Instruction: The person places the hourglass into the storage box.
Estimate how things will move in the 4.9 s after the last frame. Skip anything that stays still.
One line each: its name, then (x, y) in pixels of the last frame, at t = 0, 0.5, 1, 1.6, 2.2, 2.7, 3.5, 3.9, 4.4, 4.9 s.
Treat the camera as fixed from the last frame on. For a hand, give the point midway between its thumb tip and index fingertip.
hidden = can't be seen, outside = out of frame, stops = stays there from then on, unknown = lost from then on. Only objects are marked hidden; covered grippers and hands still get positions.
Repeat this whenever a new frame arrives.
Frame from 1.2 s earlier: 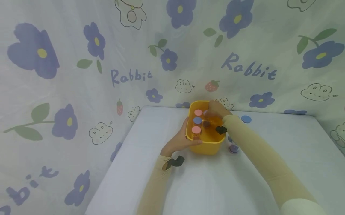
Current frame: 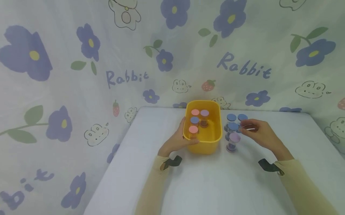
purple hourglass: (233, 142) (233, 142) (233, 142) (233, 143) (235, 140) (238, 131) (233, 115) (224, 110) (210, 108) (204, 112)
right hand: (236, 128) (233, 137) (231, 139) (230, 139) (233, 136) (236, 126) (231, 109) (221, 103) (205, 101) (199, 104)

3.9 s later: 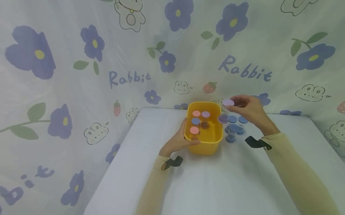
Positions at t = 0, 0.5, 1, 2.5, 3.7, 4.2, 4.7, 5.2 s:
purple hourglass: (226, 111) (212, 108) (206, 113) (204, 127) stops
right hand: (223, 104) (207, 102) (200, 105) (196, 124) (197, 126) (198, 124) (204, 114) (226, 115)

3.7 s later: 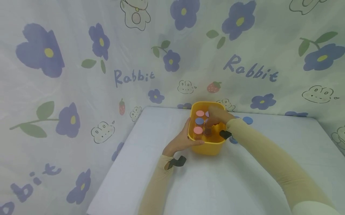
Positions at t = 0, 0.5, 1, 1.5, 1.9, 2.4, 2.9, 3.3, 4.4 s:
blue hourglass: (233, 139) (233, 139) (233, 139) (233, 139) (233, 139) (233, 139) (240, 133) (239, 133) (248, 122)
right hand: (201, 125) (202, 124) (208, 114) (231, 115) (243, 122) (239, 130) (235, 131) (234, 130) (241, 118)

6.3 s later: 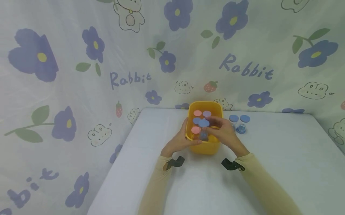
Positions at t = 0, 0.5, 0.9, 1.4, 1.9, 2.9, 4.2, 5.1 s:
blue hourglass: (204, 130) (202, 132) (200, 134) (198, 136) (196, 137) stops
right hand: (198, 125) (195, 129) (192, 134) (192, 136) (190, 138) (190, 138) (192, 139) (213, 123)

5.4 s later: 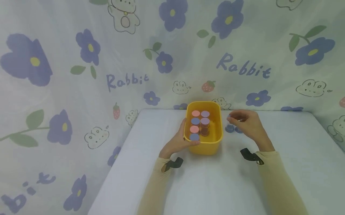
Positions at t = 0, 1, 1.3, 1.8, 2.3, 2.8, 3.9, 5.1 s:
blue hourglass: (239, 128) (239, 128) (239, 128) (239, 128) (244, 123) (243, 123) (247, 119) (242, 115)
right hand: (224, 117) (249, 113) (248, 114) (245, 117) (240, 121) (239, 120) (244, 116) (239, 109)

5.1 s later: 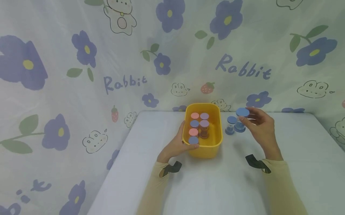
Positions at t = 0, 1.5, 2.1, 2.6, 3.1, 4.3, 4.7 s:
blue hourglass: (241, 120) (228, 118) (217, 117) (206, 123) (205, 128) (203, 135) (204, 136)
right hand: (238, 111) (226, 112) (214, 112) (202, 118) (199, 124) (196, 135) (197, 136)

